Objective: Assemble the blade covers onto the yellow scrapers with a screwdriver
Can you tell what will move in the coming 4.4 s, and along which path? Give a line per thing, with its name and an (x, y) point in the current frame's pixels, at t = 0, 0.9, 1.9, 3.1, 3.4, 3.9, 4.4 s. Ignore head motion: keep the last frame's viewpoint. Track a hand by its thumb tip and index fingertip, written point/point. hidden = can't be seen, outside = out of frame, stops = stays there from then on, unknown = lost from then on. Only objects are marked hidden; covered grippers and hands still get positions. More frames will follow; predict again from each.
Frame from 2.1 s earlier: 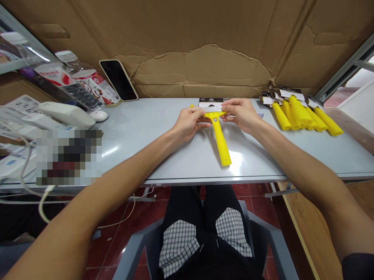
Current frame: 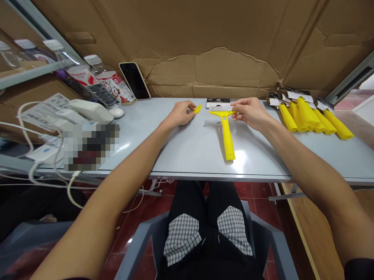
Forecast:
yellow blade cover plate: (198, 110) (199, 100) (200, 92) (222, 113) (222, 114) (221, 112) (220, 111)
left hand: (197, 117)/(196, 110) (196, 106)/(196, 105) (198, 103)/(198, 96) (217, 113)/(213, 106) (218, 114)/(212, 106) (215, 110)/(215, 109) (212, 109)/(212, 111)
right hand: (230, 110)/(232, 106) (230, 111)/(231, 107) (230, 111)/(231, 107) (223, 109)/(226, 111) (224, 103)/(226, 107) (227, 108)/(229, 105) (227, 109)/(229, 106)

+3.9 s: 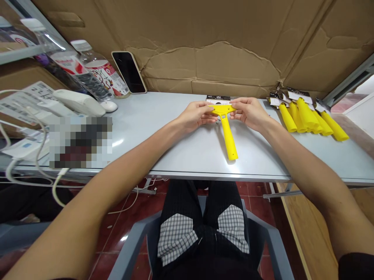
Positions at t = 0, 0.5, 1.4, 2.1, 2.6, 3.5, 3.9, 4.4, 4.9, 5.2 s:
yellow scraper: (227, 131) (224, 131) (223, 131) (231, 124) (236, 125) (233, 131) (231, 131) (227, 135) stops
yellow blade cover plate: (223, 110) (221, 109) (220, 109) (228, 102) (231, 102) (226, 111) (223, 109) stops
left hand: (216, 108)/(216, 107) (212, 107)/(213, 109) (212, 108)/(211, 109) (194, 114)/(200, 111) (223, 123)/(226, 117) (204, 114)/(205, 116) (215, 103)/(213, 109) (214, 111)/(215, 105) (210, 111)/(212, 104) (208, 110)/(210, 104)
right hand: (228, 106)/(231, 104) (228, 107)/(231, 104) (230, 110)/(231, 105) (238, 104)/(241, 98) (240, 103)/(244, 96) (232, 109)/(238, 102) (230, 109)/(236, 102) (226, 109)/(230, 106) stops

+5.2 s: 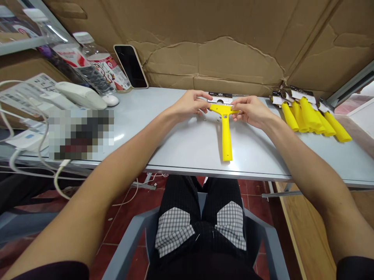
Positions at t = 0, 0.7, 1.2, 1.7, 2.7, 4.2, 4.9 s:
yellow scraper: (226, 132) (229, 132) (228, 134) (229, 133) (229, 134) (222, 131) (209, 122)
left hand: (209, 107)/(212, 101) (204, 109)/(205, 109) (217, 111)/(220, 110) (218, 109)/(218, 104) (218, 112)/(217, 107) (213, 107)/(212, 98) (221, 115)/(219, 96)

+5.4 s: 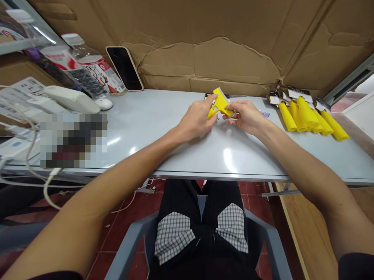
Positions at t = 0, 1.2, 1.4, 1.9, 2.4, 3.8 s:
yellow scraper: (209, 117) (201, 117) stops
yellow blade cover plate: (223, 102) (214, 94) stops
small metal screw: hidden (218, 119) (218, 119) (218, 119) (220, 119) (226, 100)
left hand: (214, 116)/(218, 98) (214, 111)/(208, 106) (214, 112)/(209, 106) (214, 113)/(209, 106) (215, 113)/(210, 108) (214, 113)/(211, 109)
right hand: (223, 109)/(226, 107) (230, 102)/(234, 105) (229, 102)/(235, 104) (229, 117)/(225, 116) (222, 120)/(216, 121) (222, 100)/(224, 101)

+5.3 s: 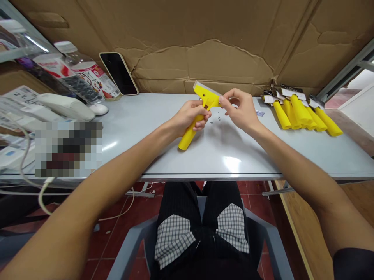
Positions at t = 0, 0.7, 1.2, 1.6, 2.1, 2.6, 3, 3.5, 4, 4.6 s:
yellow blade cover plate: (207, 96) (203, 100) (207, 105) stops
small purple and red screwdriver: (259, 114) (249, 111) (235, 110) (235, 113) (234, 111) (231, 107) (230, 102) stops
right hand: (214, 95)/(223, 103) (250, 114)/(247, 111) (230, 118)/(233, 113) (233, 119)/(232, 115) (234, 116)/(231, 114) (232, 110)/(227, 107) (226, 104)/(223, 101) (224, 97)/(225, 93) (224, 97)/(229, 97) (226, 98)/(230, 95)

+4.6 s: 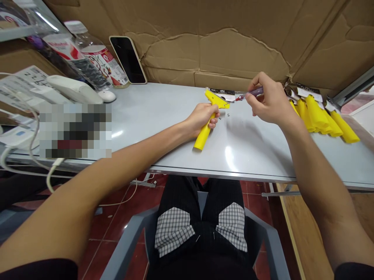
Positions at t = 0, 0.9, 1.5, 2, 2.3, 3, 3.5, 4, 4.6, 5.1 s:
small purple and red screwdriver: (245, 96) (245, 97) (245, 98) (245, 97) (244, 97) (245, 96) (245, 97) (244, 99) (243, 101) (244, 107)
right hand: (239, 93)/(243, 91) (238, 97)/(243, 92) (239, 95)/(247, 97) (240, 99)/(246, 96) (240, 100)/(248, 98) (237, 98)/(244, 91) (238, 95)/(244, 91) (238, 100)/(242, 97) (237, 104)/(241, 104) (240, 109)/(242, 113)

